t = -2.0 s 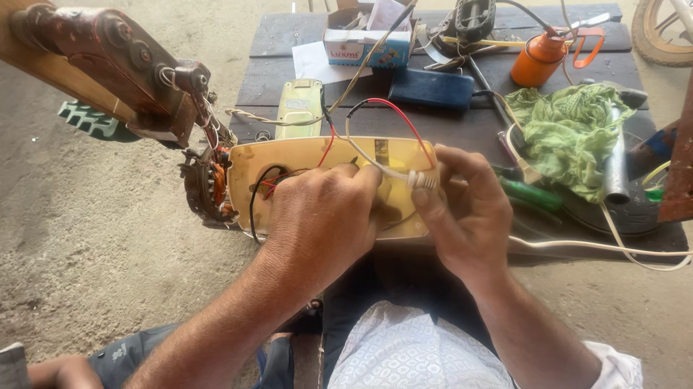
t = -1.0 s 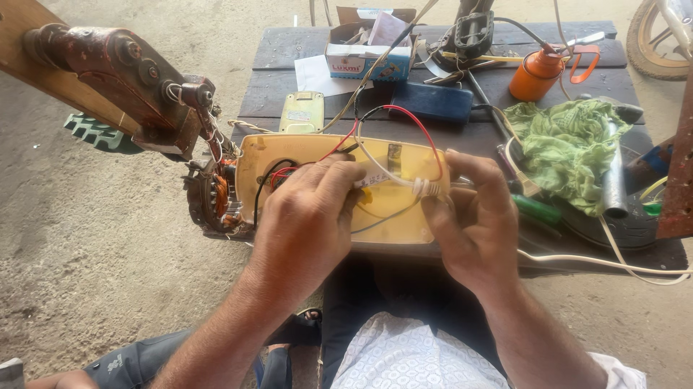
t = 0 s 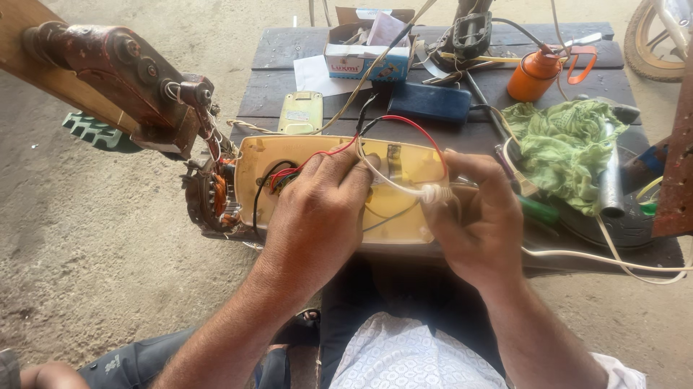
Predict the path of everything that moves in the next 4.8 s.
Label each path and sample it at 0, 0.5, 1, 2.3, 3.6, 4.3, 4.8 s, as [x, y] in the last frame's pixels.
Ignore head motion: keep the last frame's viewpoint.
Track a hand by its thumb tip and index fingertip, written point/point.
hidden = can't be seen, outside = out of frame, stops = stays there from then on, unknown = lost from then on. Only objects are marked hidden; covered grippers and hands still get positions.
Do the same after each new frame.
yellow plastic housing with wiring: [342, 190] [346, 191] [349, 191] [359, 171] [357, 167] [369, 165] [367, 169]
white power cord with ribbed sleeve: [435, 194] [454, 186] [462, 178] [478, 184] [481, 179] [494, 166] [491, 166]
left hand: [355, 184]/[363, 168] [370, 186]/[385, 164] [383, 179]/[397, 158] [346, 209]/[344, 209] [285, 180]/[279, 164] [281, 238]/[237, 148] [221, 165]/[232, 152]
right hand: [435, 197]/[443, 160] [440, 193]/[448, 156] [447, 185]/[453, 151] [437, 177]/[461, 151] [437, 185]/[449, 141] [455, 167]/[460, 129] [452, 167]/[455, 131]

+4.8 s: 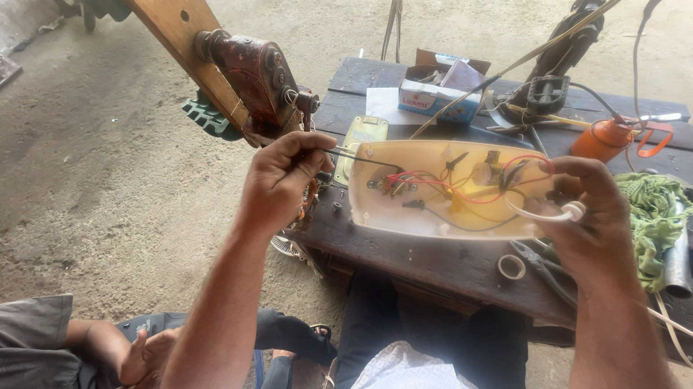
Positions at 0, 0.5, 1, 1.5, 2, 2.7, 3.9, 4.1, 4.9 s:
yellow plastic housing with wiring: [450, 189] [448, 181] [444, 177] [442, 177] [442, 174] [444, 174] [441, 175] stops
white power cord with ribbed sleeve: [573, 211] [573, 204] [571, 207] [564, 211] [545, 189] [541, 180] [549, 187] [543, 187] [536, 187]
left hand: [319, 158]/[333, 148] [375, 221]/[351, 129] [462, 266]/[527, 197] [476, 262]/[489, 170] [467, 241]/[495, 179] [475, 241]/[468, 209] [467, 244]/[456, 221] [466, 243]/[457, 219] [470, 240]/[458, 214]
right hand: [530, 204]/[542, 171] [528, 199]/[543, 165] [522, 213]/[540, 164] [565, 228]/[552, 167] [557, 189]/[564, 185] [559, 167]/[557, 176] [564, 190]/[558, 184] [563, 184]/[552, 186] [552, 177]/[552, 190]

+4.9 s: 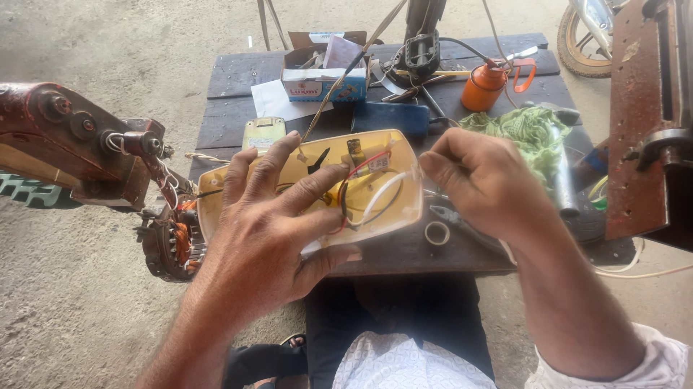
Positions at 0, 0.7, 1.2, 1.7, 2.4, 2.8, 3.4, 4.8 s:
yellow plastic housing with wiring: [312, 193] [310, 173] [319, 176] [341, 176] [350, 182] [350, 179] [353, 175] [349, 180]
brass-colored metal base plate: [263, 135] [263, 135] [263, 135] [263, 135] [263, 135] [263, 135] [271, 150] [282, 161]
white power cord with ribbed sleeve: [416, 173] [405, 186] [397, 196] [403, 187] [416, 181] [416, 178] stops
left hand: [360, 255]/[343, 230] [363, 224]/[345, 200] [314, 240]/[268, 146] [241, 227]/[242, 231] [271, 176]/[241, 164] [274, 172]/[238, 162] [277, 177]/[239, 161] [264, 130]/[259, 130]
right hand: [425, 161]/[433, 170] [369, 217]/[370, 187] [384, 197]/[395, 184] [401, 206]/[413, 193] [409, 212]/[422, 198] [411, 205]/[421, 192] stops

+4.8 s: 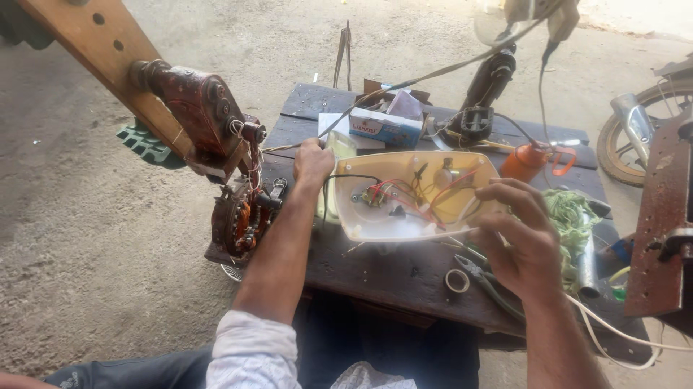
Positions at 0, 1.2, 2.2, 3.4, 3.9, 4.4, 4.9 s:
yellow plastic housing with wiring: [417, 197] [439, 220] [414, 206] [413, 207] [432, 208] [426, 207] [421, 208]
brass-colored metal base plate: [335, 173] [560, 132] [506, 192] [529, 193] [475, 208] [480, 210] [520, 201]
white power cord with ribbed sleeve: [472, 207] [487, 207] [566, 253] [572, 260] [578, 283] [581, 292] [591, 295]
left hand: [330, 142]/[324, 142] [409, 60]/[445, 49] [464, 206]/[457, 160] [402, 278]/[426, 161] [371, 264]/[331, 160] [372, 264]/[357, 144] [364, 252]/[360, 154]
right hand: [466, 225]/[476, 221] [471, 242]/[477, 228] [450, 230]/[481, 208] [455, 244]/[499, 215] [463, 245]/[510, 221] [470, 257]/[517, 207] [473, 259]/[519, 194]

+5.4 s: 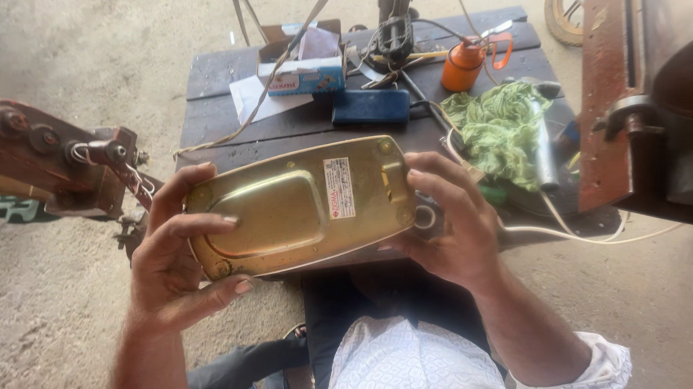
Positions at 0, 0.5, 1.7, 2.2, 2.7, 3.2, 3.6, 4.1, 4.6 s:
yellow plastic housing with wiring: [300, 210] [306, 226] [336, 221] [309, 198] [305, 191] [303, 186] [298, 186] [299, 193] [299, 195]
brass-colored metal base plate: [300, 207] [306, 223] [334, 218] [307, 194] [301, 186] [300, 181] [297, 182] [299, 190] [298, 191]
white power cord with ribbed sleeve: [509, 229] [511, 236] hidden [400, 184] [388, 179] [395, 166] [412, 151] stops
left hand: [246, 287]/[229, 231] [240, 289]/[216, 212] [234, 248]/[226, 173] [247, 218]/[212, 151] [243, 208]/[203, 146] [244, 208]/[212, 146] [232, 207]/[212, 146] [240, 214]/[211, 151] [239, 218]/[212, 151]
right hand: [373, 242]/[407, 177] [386, 255]/[402, 212] [407, 244]/[431, 206] [368, 254]/[378, 241] [227, 228]/[221, 203] [253, 180]/[228, 176] [328, 291]/[317, 277] [429, 207]/[417, 194] [427, 198]/[411, 185]

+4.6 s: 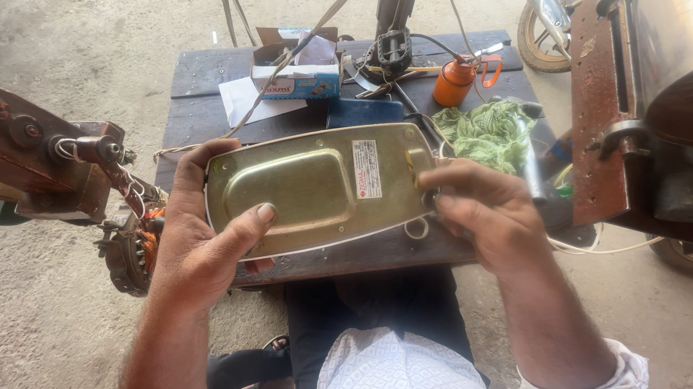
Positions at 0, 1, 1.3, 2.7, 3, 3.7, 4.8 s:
yellow plastic housing with wiring: [321, 194] [319, 193] [319, 189] [304, 179] [301, 180] stops
brass-colored metal base plate: [321, 191] [319, 190] [319, 186] [304, 171] [301, 173] stops
white power cord with ribbed sleeve: [442, 162] [444, 163] [441, 156] [423, 146] [419, 147] stops
black rubber foot with screw: [431, 200] [427, 198] [427, 195] [408, 176] [406, 177] stops
green-handled screwdriver: hidden hidden hidden hidden [556, 177] [474, 138] [469, 133]
left hand: [259, 215]/[231, 143] [261, 212]/[230, 142] [262, 204]/[230, 138] [238, 192]/[212, 133] [235, 191]/[210, 135] [238, 192]/[210, 133] [232, 194]/[208, 135]
right hand: [446, 205]/[432, 191] [436, 216]/[433, 197] [437, 227]/[434, 187] [412, 218]/[410, 206] [541, 204]/[642, 173] [467, 158]/[526, 122] [459, 146]/[500, 109]

